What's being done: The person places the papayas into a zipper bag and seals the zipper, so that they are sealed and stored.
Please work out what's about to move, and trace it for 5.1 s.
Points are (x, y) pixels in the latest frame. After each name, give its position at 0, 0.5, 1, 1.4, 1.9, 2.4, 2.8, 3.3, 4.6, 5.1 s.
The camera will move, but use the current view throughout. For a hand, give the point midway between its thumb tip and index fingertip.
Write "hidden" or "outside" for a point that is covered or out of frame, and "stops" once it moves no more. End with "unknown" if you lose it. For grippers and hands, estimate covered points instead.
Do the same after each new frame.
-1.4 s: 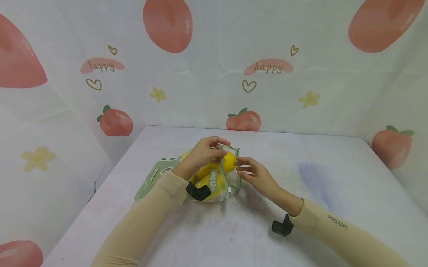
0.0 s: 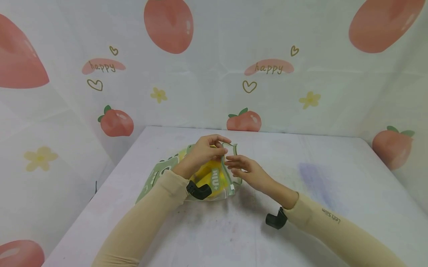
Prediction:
left hand: (227, 147) (227, 147) (226, 147) (225, 147) (226, 147) (223, 145) (216, 144) (211, 164) (224, 195) (225, 195)
right hand: (227, 165) (228, 167) (236, 168) (236, 191) (229, 193) stops

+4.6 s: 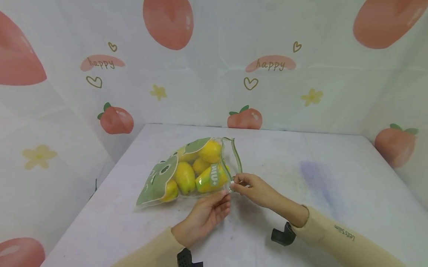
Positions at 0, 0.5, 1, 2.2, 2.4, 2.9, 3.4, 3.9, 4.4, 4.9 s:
clear zipper bag with green cartoon print: (193, 170) (193, 170) (192, 169) (198, 170) (198, 170) (199, 171) (200, 170) (200, 172) (207, 174) (233, 174)
yellow papaya: (211, 151) (211, 151) (210, 149) (224, 155) (224, 155) (226, 155) (225, 155) (224, 155) (233, 159) (259, 161)
left hand: (225, 194) (226, 194) (226, 194) (232, 211) (231, 212) (238, 225) (211, 200) (160, 150) (156, 151) (158, 153)
right hand: (230, 190) (230, 189) (228, 175) (238, 143) (238, 143) (239, 145) (237, 143) (238, 157) (247, 166) (273, 168)

